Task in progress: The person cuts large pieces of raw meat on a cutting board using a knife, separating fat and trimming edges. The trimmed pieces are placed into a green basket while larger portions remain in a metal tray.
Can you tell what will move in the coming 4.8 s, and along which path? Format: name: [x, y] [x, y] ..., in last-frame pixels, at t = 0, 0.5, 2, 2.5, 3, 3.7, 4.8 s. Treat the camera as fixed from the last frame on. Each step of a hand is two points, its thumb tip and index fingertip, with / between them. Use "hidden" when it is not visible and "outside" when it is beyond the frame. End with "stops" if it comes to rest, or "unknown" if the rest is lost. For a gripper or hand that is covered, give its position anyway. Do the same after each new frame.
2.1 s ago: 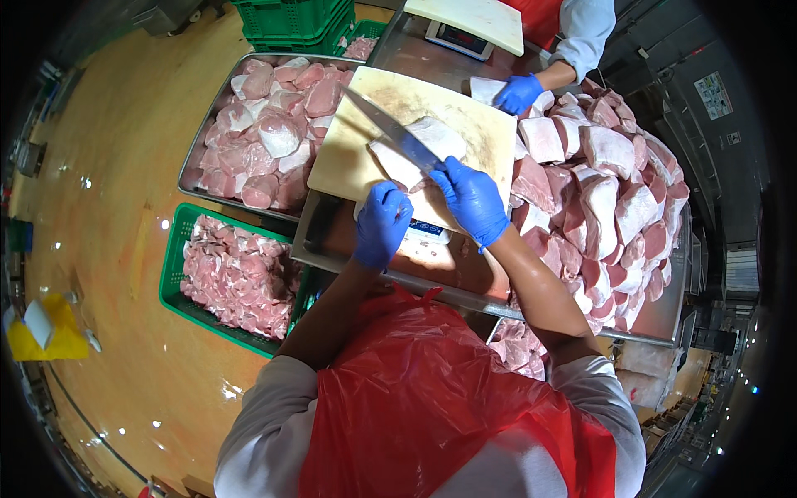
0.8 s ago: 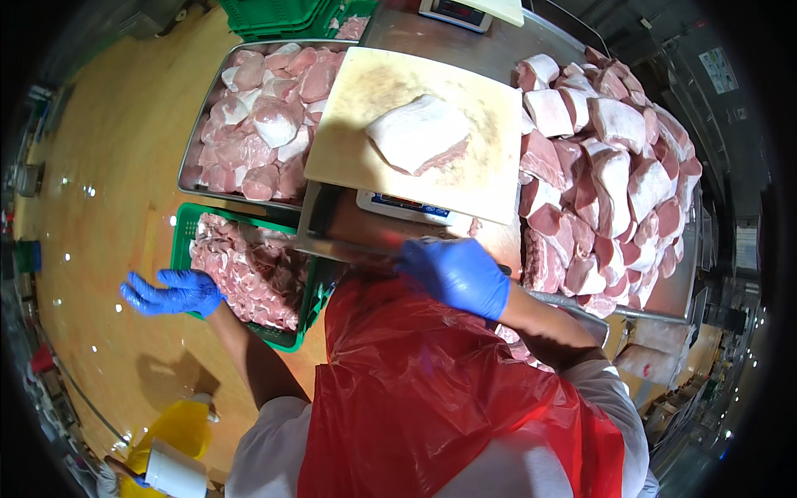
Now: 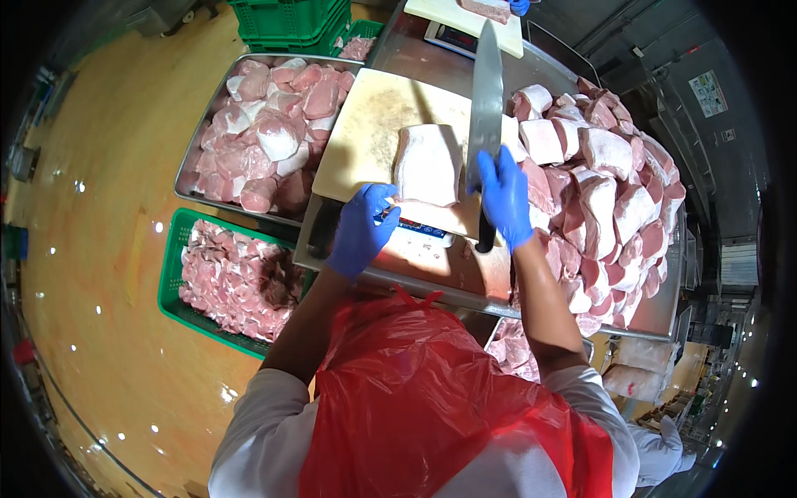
large knife with black handle: [486, 131] [415, 205] [538, 308] [546, 365] [562, 323] [545, 245] [553, 224]
long pork loin piece with white fat cap: [596, 214] [596, 214] [596, 214] [592, 223] [560, 232] [429, 156] [447, 165]
left hand: [395, 203]/[395, 188] [397, 206]/[393, 201] [509, 249]/[527, 235] [579, 216]/[601, 202] [534, 233]/[540, 228] [372, 190]/[363, 165] [417, 145]/[459, 144]
right hand: [478, 157]/[479, 158] [456, 246]/[454, 235] [525, 329]/[520, 326] [530, 376]/[524, 375] [547, 338]/[542, 333] [530, 270]/[524, 266] [538, 257]/[539, 256]

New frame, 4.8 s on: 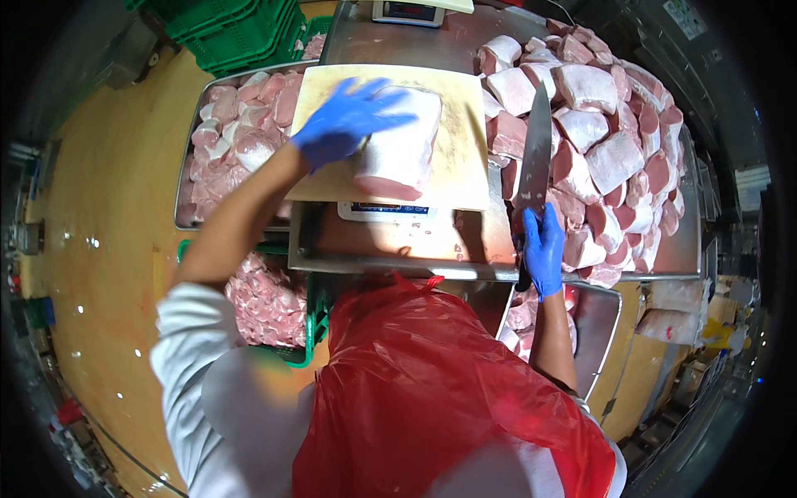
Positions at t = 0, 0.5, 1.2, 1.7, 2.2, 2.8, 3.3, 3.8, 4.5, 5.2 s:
large knife with black handle: [536, 174] [405, 166] [469, 234] [381, 175] [516, 180] [513, 148] [347, 126] [459, 219] [344, 148] [505, 163]
long pork loin piece with white fat cap: [401, 141] [404, 138] [404, 138] [404, 138] [404, 138] [380, 122] stops
thin pink pork slice: hidden hidden [369, 184] [378, 193] [255, 267] hidden hidden hidden hidden hidden
left hand: [367, 129]/[407, 116] [377, 188]/[374, 178] [335, 183]/[333, 176] [377, 204]/[366, 192] [265, 262]/[248, 248] [364, 157]/[364, 115] [353, 165]/[348, 165] [338, 170]/[327, 175] [344, 168]/[330, 169] [246, 215]/[232, 199]
right hand: [525, 213]/[528, 211] [436, 220]/[440, 212] [517, 276]/[516, 261] [427, 219]/[425, 202] [514, 224]/[514, 215] [507, 197]/[512, 190] [382, 162]/[387, 153] [500, 251]/[501, 240] [390, 179]/[385, 165] [500, 223]/[507, 209]

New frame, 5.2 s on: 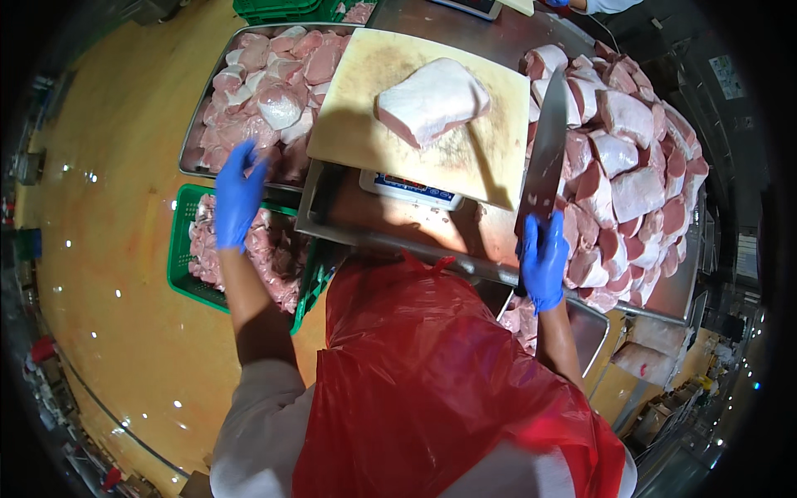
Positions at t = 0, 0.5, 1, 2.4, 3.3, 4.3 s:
large knife with black handle: [543, 168] [546, 180] [409, 119] [456, 198] [548, 140] [469, 193]
long pork loin piece with white fat cap: [432, 101] [444, 105] [440, 107] [440, 107] [459, 107] [444, 120]
left hand: [262, 166]/[250, 146] [406, 113]/[403, 97] [377, 167]/[378, 155] [375, 157]/[372, 155] [444, 141]/[481, 109] [422, 181]/[419, 173]
right hand: [526, 225]/[535, 213] [531, 232]/[544, 218] [442, 172]/[446, 161] [489, 241]/[491, 227] [537, 201]/[547, 192] [516, 231]/[515, 220]

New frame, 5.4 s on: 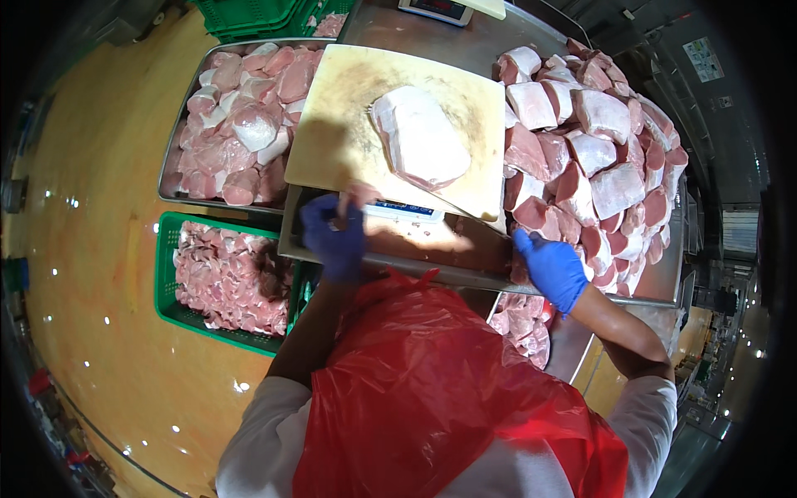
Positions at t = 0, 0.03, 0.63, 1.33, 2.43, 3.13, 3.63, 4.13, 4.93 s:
large knife with black handle: [479, 222] [482, 224] [525, 127] [433, 158] [402, 136] [501, 223] [533, 153] [474, 180] [463, 221]
small fatty pork trimming: [359, 195] [340, 198] hidden hidden hidden hidden hidden hidden hidden
thin pink pork slice: hidden hidden hidden hidden [395, 166] [261, 240] hidden hidden hidden
left hand: [348, 203]/[334, 205] [330, 207]/[316, 209] [451, 146]/[401, 90] [410, 178]/[371, 150] [393, 172]/[361, 146] [253, 239]/[241, 220] [424, 135]/[399, 94] [393, 166]/[393, 122] [347, 178]/[338, 167]
right hand: [528, 252]/[521, 238] [531, 256]/[526, 242] [510, 191]/[520, 173] [461, 206]/[467, 199] [440, 197]/[441, 182] [520, 273]/[527, 261] [518, 216]/[540, 190] [485, 235]/[492, 226] [510, 267]/[504, 252]

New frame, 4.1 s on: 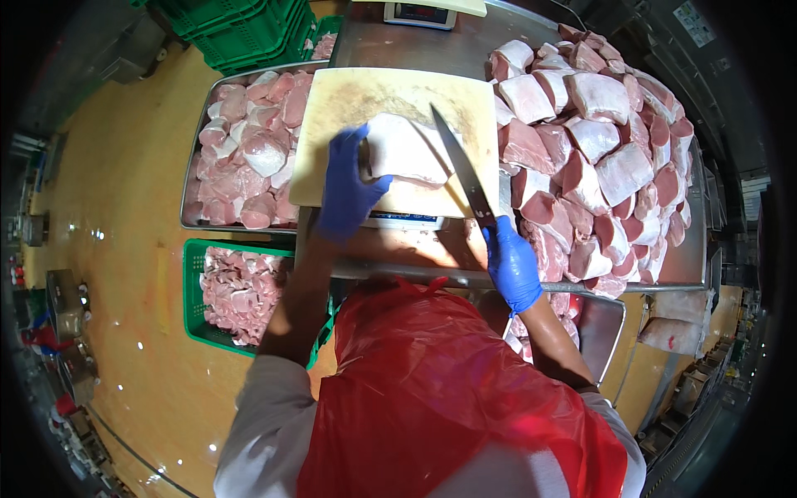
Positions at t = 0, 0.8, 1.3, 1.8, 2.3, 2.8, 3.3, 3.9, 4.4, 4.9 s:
large knife with black handle: [468, 181] [463, 223] [416, 166] [411, 191] [501, 178] [479, 116] [395, 144] [454, 203] [397, 185] [530, 183]
narrow pork trimming: hidden [393, 186] [375, 185] [381, 185] [262, 267] hidden hidden hidden hidden hidden
left hand: [386, 179]/[378, 137] [344, 196]/[334, 186] [361, 196]/[359, 196] [372, 195]/[367, 193] [272, 265]/[269, 256] [385, 151]/[384, 138] [364, 209]/[366, 194] [381, 184]/[377, 175] [361, 184]/[356, 187] [244, 253]/[239, 235]
right hand: [486, 235]/[492, 224] [514, 264]/[506, 249] [455, 223]/[460, 212] [463, 224]/[456, 207] [500, 231]/[503, 219] [469, 133]/[463, 129] [419, 207]/[420, 192] [495, 268]/[494, 255] [440, 236]/[441, 223] [525, 232]/[532, 222]

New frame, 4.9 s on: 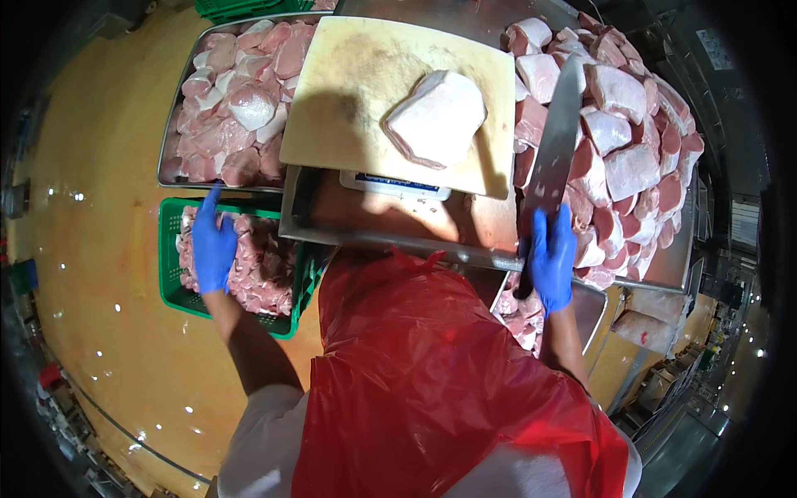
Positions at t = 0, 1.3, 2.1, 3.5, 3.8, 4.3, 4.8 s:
large knife with black handle: [550, 168] [523, 161] [558, 320] [537, 162] [513, 92] [428, 101] [532, 194]
pink pork loin piece with thin fat layer: [529, 122] [529, 122] [536, 132] [458, 124] [455, 119] [440, 111] [440, 111]
left hand: [225, 213]/[221, 193] [210, 89]/[213, 79] [526, 139]/[532, 108] [408, 79]/[417, 66] [405, 143]/[404, 121] [424, 174]/[420, 169] [407, 184]/[397, 168]
right hand: [538, 218]/[546, 209] [510, 192]/[507, 185] [541, 330]/[539, 325] [528, 183]/[522, 172] [502, 103]/[496, 100] [453, 164]/[460, 157] [566, 226]/[568, 222]

